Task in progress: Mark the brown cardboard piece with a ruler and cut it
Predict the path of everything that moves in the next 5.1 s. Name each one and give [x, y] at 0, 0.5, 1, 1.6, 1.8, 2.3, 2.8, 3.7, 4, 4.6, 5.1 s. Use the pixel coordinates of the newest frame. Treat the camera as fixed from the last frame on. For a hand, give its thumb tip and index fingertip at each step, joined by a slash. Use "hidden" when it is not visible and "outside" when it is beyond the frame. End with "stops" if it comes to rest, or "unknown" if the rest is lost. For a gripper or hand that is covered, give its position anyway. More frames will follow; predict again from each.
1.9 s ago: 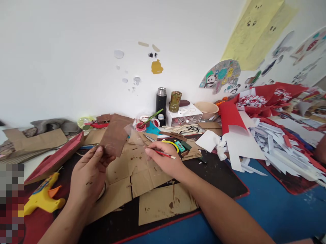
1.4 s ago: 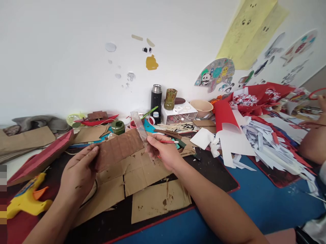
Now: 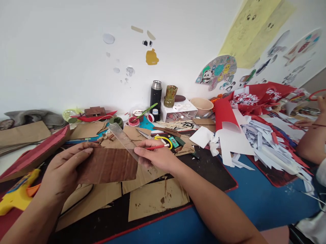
brown cardboard piece: [108, 165] [116, 145] [105, 138] [110, 140] [101, 137] [90, 133] [112, 135] [114, 136] [114, 138] [112, 137] [98, 142]
clear plastic ruler: [131, 146] [141, 137] [128, 144] [127, 160] [123, 157] [122, 141] [140, 144] [139, 146] [140, 146] [140, 146] [144, 139]
red pencil: [156, 147] [162, 141] [158, 149] [152, 157] [152, 151] [149, 143] [150, 142] [146, 144] [145, 145] [143, 147] [147, 143]
left hand: [97, 147]/[93, 145] [118, 158]/[119, 159] [101, 142]/[101, 145] [108, 145]/[108, 148] [99, 141]/[98, 144] [93, 139]/[89, 142] [113, 146]/[115, 145] [108, 144]/[110, 144] [108, 144]/[110, 144] [109, 145]/[110, 142] [112, 149]/[109, 149]
right hand: [131, 149]/[137, 153] [141, 136]/[144, 143] [132, 148]/[134, 152] [130, 161]/[134, 165] [130, 157]/[135, 162] [137, 142]/[138, 149] [140, 136]/[142, 144] [141, 135]/[146, 147] [142, 134]/[146, 146] [142, 133]/[148, 146] [149, 127]/[154, 142]

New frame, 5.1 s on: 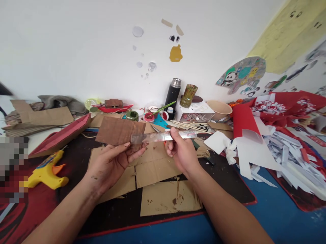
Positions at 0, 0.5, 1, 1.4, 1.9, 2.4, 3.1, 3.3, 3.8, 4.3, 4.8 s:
brown cardboard piece: [120, 133] [117, 133] [114, 134] [113, 134] [112, 134] [112, 134] [112, 133] [112, 133] [117, 134] [133, 129] [137, 131]
clear plastic ruler: [164, 137] [164, 136] [164, 136] [163, 137] [162, 137] [162, 137] [162, 136] [161, 136] [172, 131] [171, 133] [167, 135]
red pencil: [166, 141] [166, 140] [166, 140] [166, 141] [166, 140] [166, 141] [166, 141] [167, 141] [172, 135] [171, 136] [169, 139]
left hand: [132, 142]/[128, 142] [133, 141]/[131, 140] [134, 140]/[129, 141] [133, 140]/[128, 139] [133, 140]/[127, 139] [132, 140]/[128, 139] [132, 139]/[127, 140] [133, 139]/[127, 140] [136, 140]/[132, 134] [135, 142]/[133, 139] [135, 142]/[133, 140]
right hand: [171, 125]/[171, 141] [171, 126]/[170, 140] [171, 126]/[168, 140] [170, 127]/[168, 142] [168, 126]/[167, 141] [168, 126]/[165, 141] [167, 127]/[158, 137] [168, 128]/[159, 138] [173, 124]/[174, 143] [172, 125]/[171, 140] [170, 126]/[167, 141]

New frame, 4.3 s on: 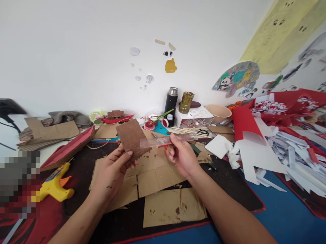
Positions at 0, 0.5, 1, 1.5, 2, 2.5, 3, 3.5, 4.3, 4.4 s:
brown cardboard piece: [133, 139] [137, 141] [136, 140] [141, 142] [141, 159] [135, 171] [144, 151] [132, 146] [120, 141] [121, 142]
clear plastic ruler: [169, 140] [166, 143] [170, 139] [169, 141] [161, 145] [156, 152] [164, 142] [156, 150] stops
red pencil: [169, 144] [167, 146] [170, 143] [171, 143] [167, 147] [163, 156] [170, 147] [161, 155] stops
left hand: [136, 151]/[134, 148] [135, 152]/[134, 149] [132, 149]/[131, 150] [137, 152]/[136, 158] [135, 158]/[134, 157] [127, 163]/[127, 159] [138, 170]/[142, 162] [130, 148]/[131, 149] [117, 140]/[119, 138] [116, 140]/[118, 137]
right hand: [169, 132]/[171, 147] [167, 134]/[166, 148] [170, 132]/[170, 144] [169, 132]/[172, 146] [166, 135]/[163, 148] [160, 141]/[159, 154] [167, 134]/[168, 145] [159, 142]/[161, 157] [157, 144]/[152, 154] [156, 144]/[151, 155]

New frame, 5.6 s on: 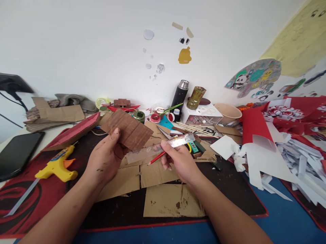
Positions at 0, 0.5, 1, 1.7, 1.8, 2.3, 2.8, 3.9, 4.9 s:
brown cardboard piece: [127, 131] [124, 127] stops
clear plastic ruler: [160, 148] [164, 145] [171, 139] [172, 137] [172, 137] [172, 137] [172, 138] [172, 137] [163, 148]
red pencil: [164, 153] [166, 150] [171, 145] [172, 143] [172, 144] [172, 144] [172, 143] [172, 144] [166, 152]
left hand: [121, 126]/[126, 125] [119, 126]/[124, 127] [123, 129]/[123, 131] [123, 129]/[124, 130] [123, 129]/[124, 131] [123, 129]/[124, 131] [123, 131]/[123, 132] [124, 131]/[123, 131] [126, 129]/[127, 129]
right hand: [161, 140]/[154, 150] [165, 137]/[159, 149] [171, 132]/[165, 145] [173, 131]/[168, 147] [173, 131]/[168, 146] [173, 131]/[169, 146] [174, 131]/[167, 145] [173, 131]/[168, 147] [167, 136]/[159, 154]

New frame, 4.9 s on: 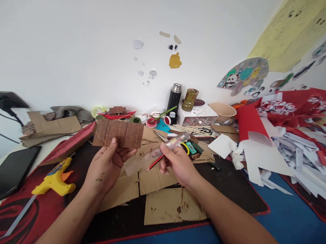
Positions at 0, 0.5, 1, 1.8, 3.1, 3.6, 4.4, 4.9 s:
brown cardboard piece: [118, 134] [127, 140] [124, 139] [118, 139] [135, 149] stops
clear plastic ruler: [157, 153] [156, 159] [153, 172] [150, 184] stops
red pencil: [162, 157] [160, 163] [160, 156] [173, 150] [169, 165] stops
left hand: [120, 137]/[123, 137] [125, 141]/[125, 141] [124, 140]/[123, 147] [120, 139]/[117, 138] [136, 147]/[135, 151] [140, 148]/[137, 152] [140, 148]/[138, 150] [141, 148]/[138, 149]
right hand: [161, 141]/[156, 159] [157, 144]/[160, 164] [146, 159]/[163, 173] [161, 146]/[156, 156] [152, 161]/[144, 166] stops

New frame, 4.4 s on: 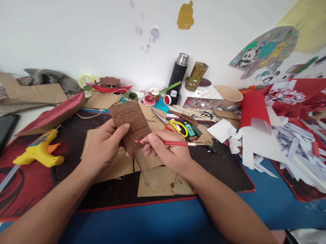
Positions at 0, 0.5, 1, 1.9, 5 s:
red pencil: [166, 143] [165, 143] [165, 142] [165, 142] [177, 132]
right hand: [146, 136]/[139, 145] [146, 136]/[139, 145] [146, 136]/[139, 145] [146, 136]/[139, 145] [162, 121]/[152, 128]

